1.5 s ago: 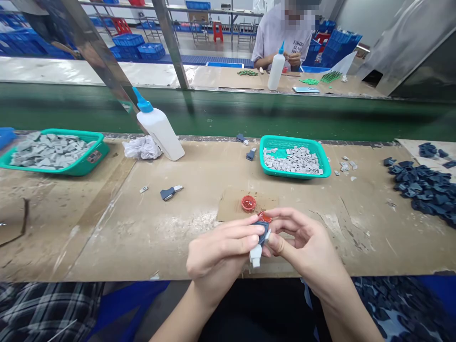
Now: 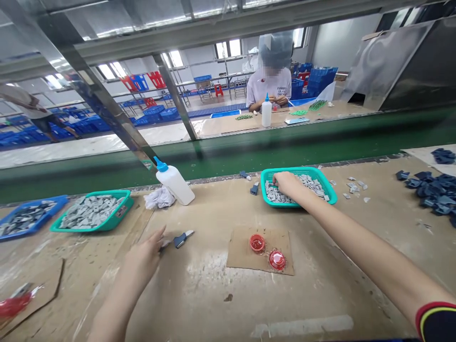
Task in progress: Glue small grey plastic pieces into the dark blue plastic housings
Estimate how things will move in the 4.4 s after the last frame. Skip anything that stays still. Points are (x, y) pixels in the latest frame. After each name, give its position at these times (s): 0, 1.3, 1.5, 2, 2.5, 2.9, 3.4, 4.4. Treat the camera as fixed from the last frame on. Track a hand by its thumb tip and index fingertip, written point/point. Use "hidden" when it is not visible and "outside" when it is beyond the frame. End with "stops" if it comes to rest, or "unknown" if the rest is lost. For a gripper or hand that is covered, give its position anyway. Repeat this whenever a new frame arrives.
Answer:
dark blue housing with grey tip: (244, 175) (208, 253) (212, 260) (242, 267) (261, 276) (264, 283) (243, 254) (181, 242)
small grey plastic piece: hidden (285, 256) (282, 257) (284, 258) (274, 273) hidden hidden hidden
right hand: (272, 185)/(274, 182) (286, 255)/(289, 257) (280, 256)/(287, 259) (282, 255)/(289, 259) (272, 275)/(281, 271) (273, 274)/(283, 276) (293, 182)/(298, 184) (280, 187)/(280, 180)

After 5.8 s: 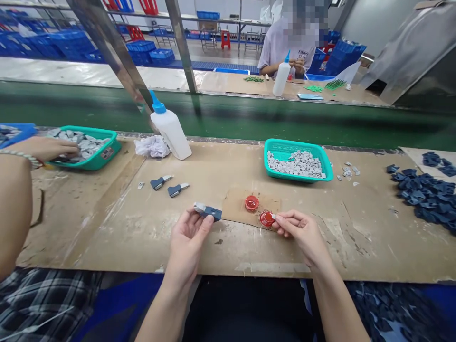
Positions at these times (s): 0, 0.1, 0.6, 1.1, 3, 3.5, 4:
white glue bottle with blue nozzle: (171, 132) (171, 132) (171, 132) (171, 132) (171, 132) (166, 134) (241, 156)
dark blue housing with grey tip: (209, 211) (210, 212) (215, 216) (247, 224) (148, 195) (148, 191) (149, 183)
left hand: (212, 217)/(208, 207) (214, 217)/(208, 209) (219, 222)/(211, 215) (250, 229)/(242, 220) (150, 199)/(155, 188) (179, 142)/(145, 119) (267, 171)/(239, 142)
right hand: (277, 217)/(276, 220) (275, 217)/(275, 220) (270, 217)/(273, 221) (279, 218)/(283, 224) (319, 222)/(307, 220) (315, 230)/(306, 224) (324, 237)/(299, 208)

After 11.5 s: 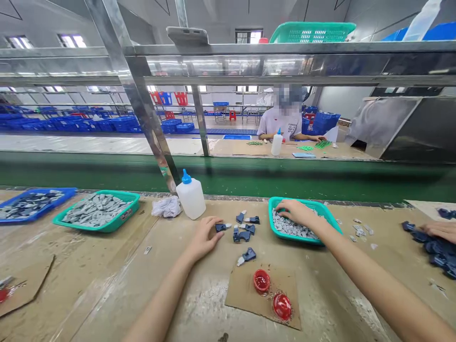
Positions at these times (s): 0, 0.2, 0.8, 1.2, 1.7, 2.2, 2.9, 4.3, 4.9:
dark blue housing with grey tip: (247, 256) (247, 256) (247, 256) (254, 254) (231, 232) (221, 232) (291, 304) (269, 281) (191, 256)
small grey plastic piece: hidden hidden (338, 307) (300, 304) (295, 301) (301, 300) (312, 315) hidden hidden
left hand: (222, 230)/(225, 220) (221, 231)/(224, 225) (239, 253)/(242, 246) (249, 258)/(254, 250) (223, 228)/(229, 229) (215, 226)/(222, 226) (290, 303)/(288, 292) (274, 282)/(277, 272) (193, 264)/(191, 240)
right hand: (281, 214)/(276, 214) (283, 211)/(282, 214) (341, 314)/(345, 309) (303, 305)/(303, 308) (296, 303)/(299, 305) (305, 302)/(305, 305) (319, 318)/(320, 323) (322, 244)/(321, 240) (304, 224)/(308, 222)

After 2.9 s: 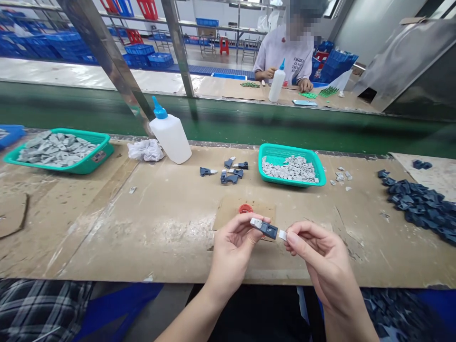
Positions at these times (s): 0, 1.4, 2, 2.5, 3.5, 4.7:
dark blue housing with grey tip: (265, 228) (246, 212) (169, 196) (150, 191) hidden hidden
dark blue housing with grey tip: (207, 172) (207, 172) (207, 172) (205, 175) (226, 214) (262, 236)
small grey plastic piece: hidden hidden hidden (299, 162) (269, 227) hidden
left hand: (264, 227)/(264, 220) (252, 213)/(255, 206) (171, 203)/(168, 182) (205, 179)/(209, 170) (227, 215)/(227, 210) (267, 238)/(266, 225)
right hand: (288, 236)/(288, 240) (301, 185)/(300, 182) (287, 172)/(290, 170) (301, 164)/(301, 167) (269, 228)/(270, 230) (268, 236)/(270, 233)

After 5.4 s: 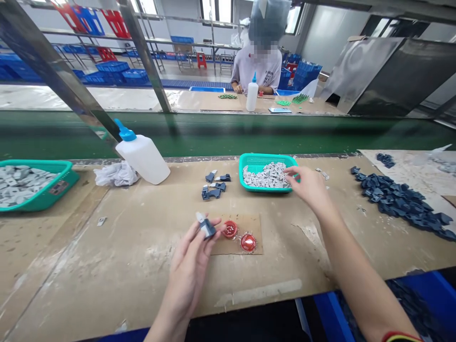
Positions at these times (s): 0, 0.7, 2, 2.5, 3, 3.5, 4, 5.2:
dark blue housing with grey tip: (206, 226) (139, 219) hidden hidden hidden hidden hidden hidden
dark blue housing with grey tip: hidden (207, 197) (187, 241) (233, 254) (243, 258) (248, 253) (202, 242) (122, 218)
small grey plastic piece: hidden (279, 185) (254, 245) (257, 255) (252, 260) hidden hidden hidden
left hand: (205, 230)/(209, 216) (143, 227)/(145, 214) (185, 243)/(188, 234) (235, 258)/(230, 240) (247, 265)/(243, 246) (254, 267)/(251, 237) (205, 244)/(206, 229) (211, 199)/(208, 196)
right hand: (285, 177)/(280, 177) (283, 187)/(277, 185) (257, 247)/(256, 245) (261, 257)/(260, 253) (254, 262)/(253, 254) (253, 259)/(251, 251) (283, 187)/(284, 180) (264, 182)/(262, 182)

